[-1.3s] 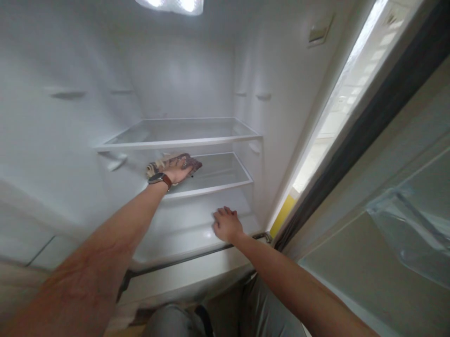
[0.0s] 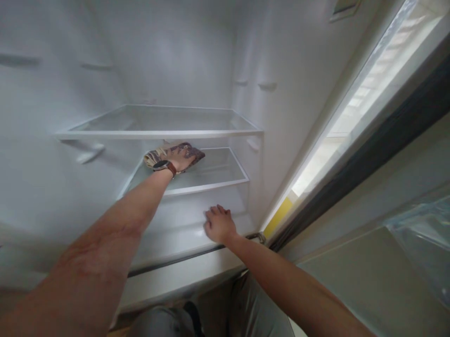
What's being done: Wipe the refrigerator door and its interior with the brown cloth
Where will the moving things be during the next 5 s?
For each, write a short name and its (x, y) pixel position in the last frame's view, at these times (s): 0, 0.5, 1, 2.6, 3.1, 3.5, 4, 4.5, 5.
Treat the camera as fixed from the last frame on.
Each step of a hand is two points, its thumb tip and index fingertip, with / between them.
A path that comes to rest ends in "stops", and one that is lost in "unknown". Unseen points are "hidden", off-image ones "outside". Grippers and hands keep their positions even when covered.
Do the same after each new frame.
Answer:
brown patterned cloth: (175, 156) (180, 171) (186, 171) (197, 171) (203, 156) (204, 161) (205, 161) (206, 162) (211, 165)
left hand: (196, 155)/(187, 147) (203, 171)/(193, 160) (207, 172)/(197, 160) (219, 175)/(209, 161) (222, 158)/(214, 149) (223, 163)/(215, 152) unknown

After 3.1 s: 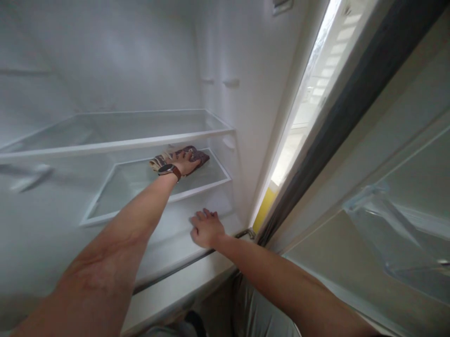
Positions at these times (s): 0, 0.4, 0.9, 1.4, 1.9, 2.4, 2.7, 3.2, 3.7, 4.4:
brown patterned cloth: (181, 160) (183, 165) (184, 165) (185, 165) (190, 169) (195, 173) (196, 173) (195, 156) (200, 165) (138, 187)

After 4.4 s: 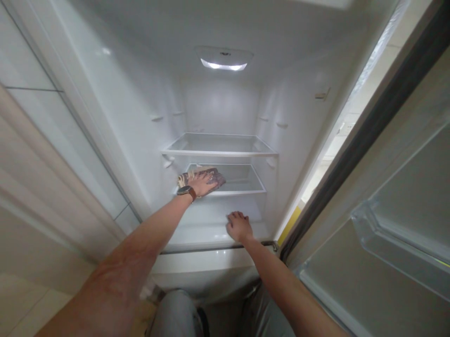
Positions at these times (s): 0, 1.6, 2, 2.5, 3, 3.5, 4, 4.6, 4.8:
brown patterned cloth: (202, 181) hidden (230, 175) (224, 172) (198, 168) (243, 172) (243, 180) stops

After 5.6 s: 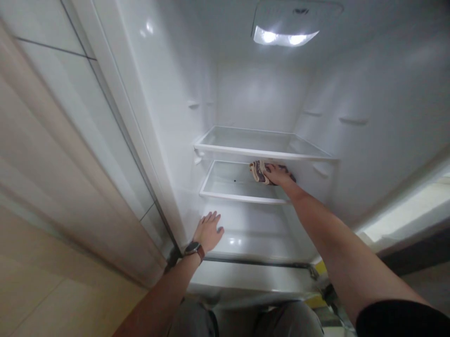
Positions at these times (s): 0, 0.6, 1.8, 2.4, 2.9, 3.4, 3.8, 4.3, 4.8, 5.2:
brown patterned cloth: (271, 173) (275, 182) hidden (269, 187) (262, 178) (257, 170) (254, 182) (252, 179) (244, 168) (244, 177)
right hand: (264, 169)/(267, 166) (265, 180)/(269, 173) unknown

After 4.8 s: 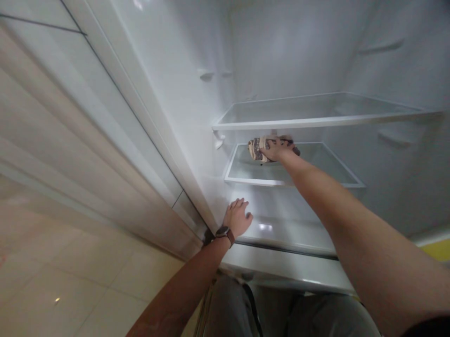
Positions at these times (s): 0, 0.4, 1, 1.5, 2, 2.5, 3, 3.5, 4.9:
brown patterned cloth: (272, 149) (272, 159) (272, 164) (261, 150) (259, 158) (258, 166) (251, 151) (247, 157) (246, 165)
right hand: (259, 147)/(268, 142) (261, 159)/(268, 152) (260, 164)/(268, 155) (246, 149)/(256, 143) (246, 159)/(255, 152) (245, 167)/(254, 158) (235, 152)/(244, 145) (233, 158)/(242, 151) (232, 165)/(241, 156)

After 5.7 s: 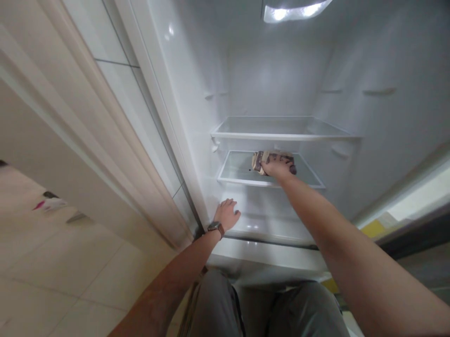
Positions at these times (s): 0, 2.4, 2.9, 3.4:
brown patterned cloth: (274, 164) hidden (241, 153) (255, 169)

